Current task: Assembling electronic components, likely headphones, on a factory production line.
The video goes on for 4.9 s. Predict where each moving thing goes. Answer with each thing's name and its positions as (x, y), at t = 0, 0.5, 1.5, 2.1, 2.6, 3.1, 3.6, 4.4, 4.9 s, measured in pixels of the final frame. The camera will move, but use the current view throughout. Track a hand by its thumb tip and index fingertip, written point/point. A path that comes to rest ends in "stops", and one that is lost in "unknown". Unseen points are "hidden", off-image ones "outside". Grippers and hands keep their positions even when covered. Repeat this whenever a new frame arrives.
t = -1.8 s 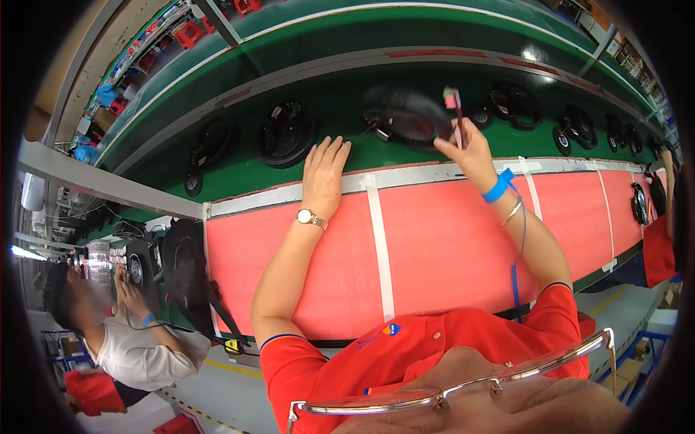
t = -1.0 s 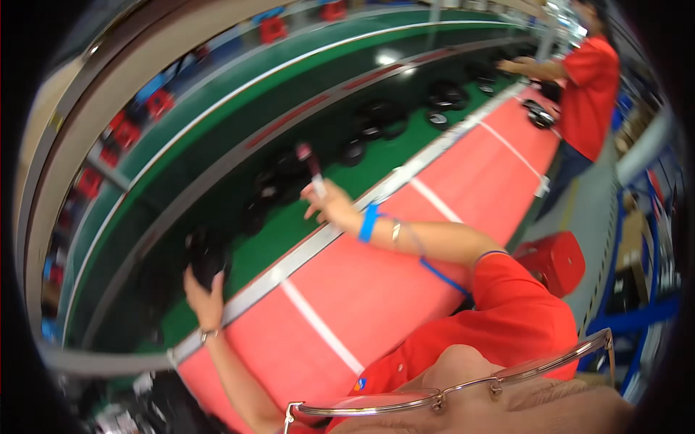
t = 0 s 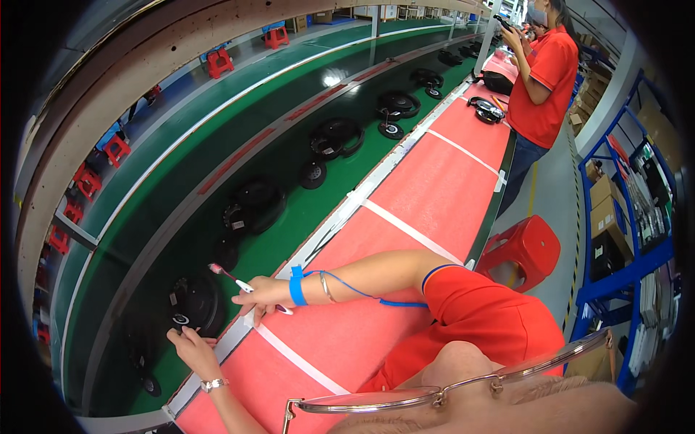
maroon and white toothbrush: (248, 288) (277, 273) (343, 310) (394, 269) (355, 304) (351, 307) (364, 301) (360, 243) (336, 213)
black headphones with open earcup: (197, 305) (249, 310) (311, 312) (321, 308) (325, 305) (324, 306) (325, 307) (328, 304) (293, 271)
round black speaker cover: (185, 324) (233, 337) (326, 353) (325, 365) (325, 365) (325, 365) (325, 365) (332, 357) (287, 335)
left hand: (183, 326)/(181, 327) (233, 339)/(227, 335) (361, 360)/(361, 350) (363, 371)/(361, 368) (362, 363)/(359, 351) (355, 359)/(358, 341) (355, 360)/(358, 342) (356, 361)/(357, 343) (293, 346)/(299, 333)
right hand: (233, 299)/(245, 307) (269, 287)/(271, 292) (365, 302)/(350, 295) (398, 266)/(380, 264) (389, 302)/(356, 300) (384, 312)/(353, 312) (395, 296)/(364, 294) (370, 263)/(360, 239) (342, 266)/(332, 249)

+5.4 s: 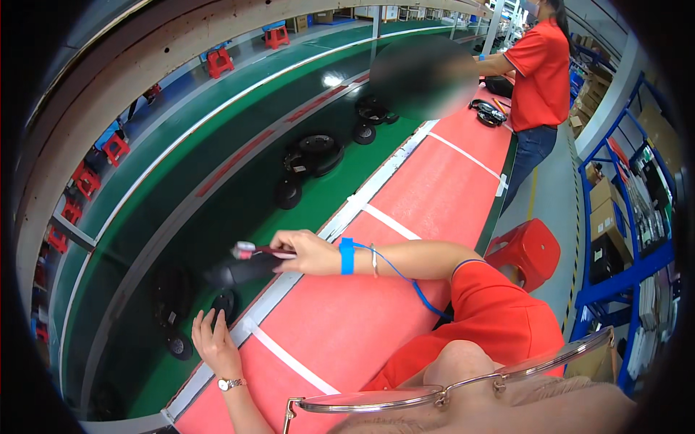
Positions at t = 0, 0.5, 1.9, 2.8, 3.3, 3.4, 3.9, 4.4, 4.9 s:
maroon and white toothbrush: (274, 253) (288, 211) (211, 299) (358, 314) (347, 299) (350, 309) (353, 309) (355, 316) (324, 251)
black headphones with open earcup: (245, 268) (251, 231) stops
round black speaker cover: (223, 307) (239, 270) stops
black headphones with open earcup: (170, 297) (170, 297) (190, 278) (290, 315) (311, 305) stops
round black speaker cover: (179, 345) hidden (186, 329) (270, 350) (332, 350) (331, 356) hidden hidden hidden
left hand: (220, 326)/(219, 314) (204, 327)/(183, 316) (187, 330)/(174, 319) (298, 353)/(285, 324) (364, 361)/(362, 341) stops
right hand: (277, 268)/(275, 251) (279, 221)/(277, 215) (218, 293)/(207, 280) (359, 288)/(340, 297) (369, 295)/(345, 286) (372, 295)/(347, 292) (380, 300)/(354, 301) (380, 300)/(354, 303) (337, 258)/(321, 239)

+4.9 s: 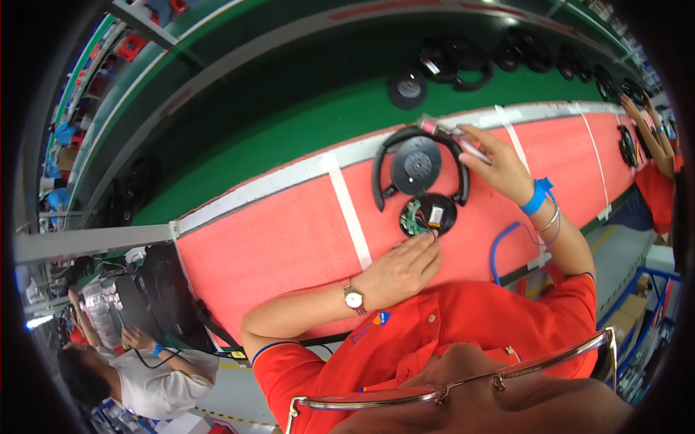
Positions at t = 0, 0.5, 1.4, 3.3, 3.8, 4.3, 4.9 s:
maroon and white toothbrush: (457, 139) (440, 82) (399, 84) hidden hidden (514, 155) (475, 199)
black headphones with open earcup: (420, 179) (364, 138) (456, 62) stops
round black speaker cover: hidden (331, 189) hidden (382, 96) stops
left hand: (425, 270)/(437, 252) (357, 191)/(369, 169) (287, 156)/(291, 123) (292, 157)/(284, 139) (302, 150)/(295, 132) (296, 153)/(289, 138) (296, 152)/(291, 138)
right hand: (465, 153)/(462, 125) (424, 131)/(421, 113) (380, 81)/(376, 83) unknown

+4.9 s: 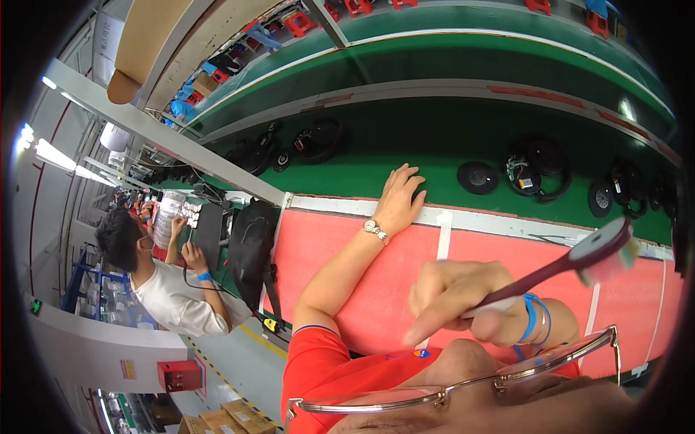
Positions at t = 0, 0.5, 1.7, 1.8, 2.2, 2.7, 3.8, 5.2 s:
maroon and white toothbrush: (532, 280) (539, 242) (462, 191) (459, 184) (465, 167) (478, 153) (552, 253) (513, 296)
black headphones with open earcup: (318, 141) (318, 141) (342, 145) (347, 146) (420, 173) (423, 156) (510, 276) (512, 272)
round black speaker cover: (281, 162) (281, 162) (281, 162) (281, 165) (337, 172) (386, 176) (474, 342) (474, 342)
right hand: (492, 316)/(429, 338) (487, 377)/(457, 363) (429, 187)/(435, 218) (433, 176)/(430, 195) (443, 160)/(442, 167) (458, 155)/(454, 151) (548, 272)/(555, 247) (525, 317)/(517, 288)

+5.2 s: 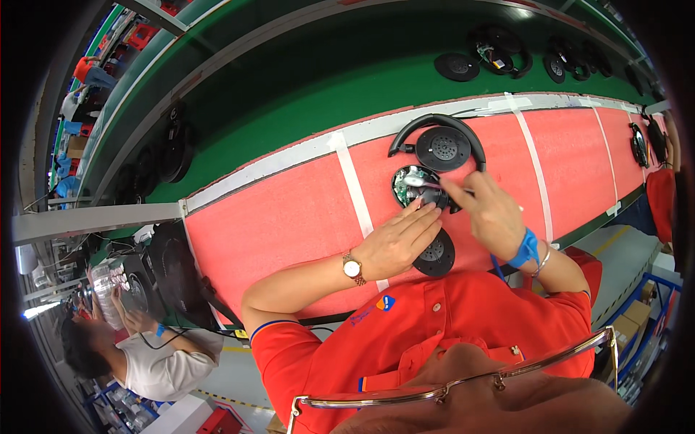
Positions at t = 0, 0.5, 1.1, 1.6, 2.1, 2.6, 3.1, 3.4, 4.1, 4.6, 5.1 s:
maroon and white toothbrush: (451, 188) (445, 191) (467, 186) (485, 124) (425, 89) (455, 58) (383, 69) (254, 312) (286, 361) (282, 369) (288, 358)
black headphones with open earcup: (438, 164) (437, 165) (436, 162) (436, 153) (384, 95) (406, 52) stops
round black speaker cover: (433, 253) (433, 253) (433, 253) (431, 245) (327, 130) (355, 84) stops
left hand: (420, 241)/(436, 222) (414, 242)/(438, 220) (417, 239)/(435, 220) (413, 241)/(436, 221) (318, 139)/(323, 121) (318, 128)/(308, 110) (314, 124)/(303, 114) (307, 119)/(292, 114) (286, 121)/(274, 127) (280, 124)/(272, 133) (279, 125)/(271, 135)
right hand: (474, 202)/(451, 177) (472, 207)/(447, 182) (493, 204)/(476, 180) (476, 147)/(469, 140) (439, 105)/(424, 96) (429, 51)/(433, 52) (379, 89)/(370, 89) (270, 302)/(270, 292) (297, 347)/(295, 339) (295, 355)/(291, 347) (298, 357)/(292, 347)

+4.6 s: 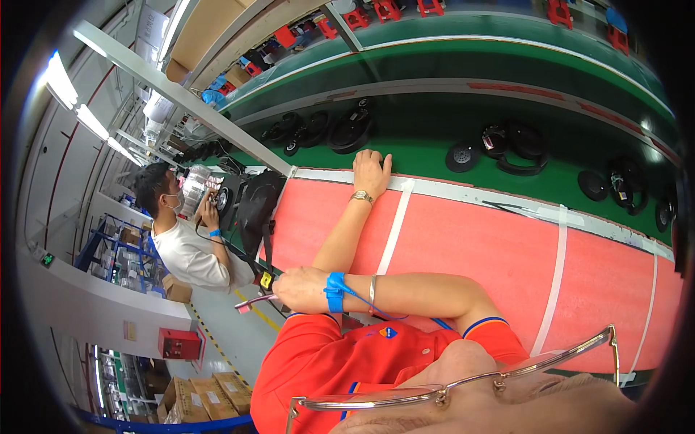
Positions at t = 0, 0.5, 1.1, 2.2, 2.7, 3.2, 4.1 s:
maroon and white toothbrush: (267, 297) (278, 295) (261, 285) (424, 146) (468, 166) (534, 230) (493, 225)
black headphones with open earcup: (351, 130) (351, 130) (351, 130) (408, 150) (438, 166) (489, 248) (487, 269)
round black speaker cover: (364, 103) (364, 103) (364, 103) (387, 118) (406, 172) (416, 193) (447, 322)
left hand: (389, 157)/(380, 161) (388, 157)/(380, 162) (386, 156)/(372, 144) (410, 164)/(402, 157) (379, 154)/(399, 161) (418, 192)/(434, 190) (432, 327)/(467, 321)
right hand: (283, 296)/(287, 292) (284, 299)/(287, 293) (278, 287)/(280, 280) (403, 163)/(425, 162) (453, 165)/(453, 166) (520, 229)/(519, 242) (509, 230)/(499, 218)

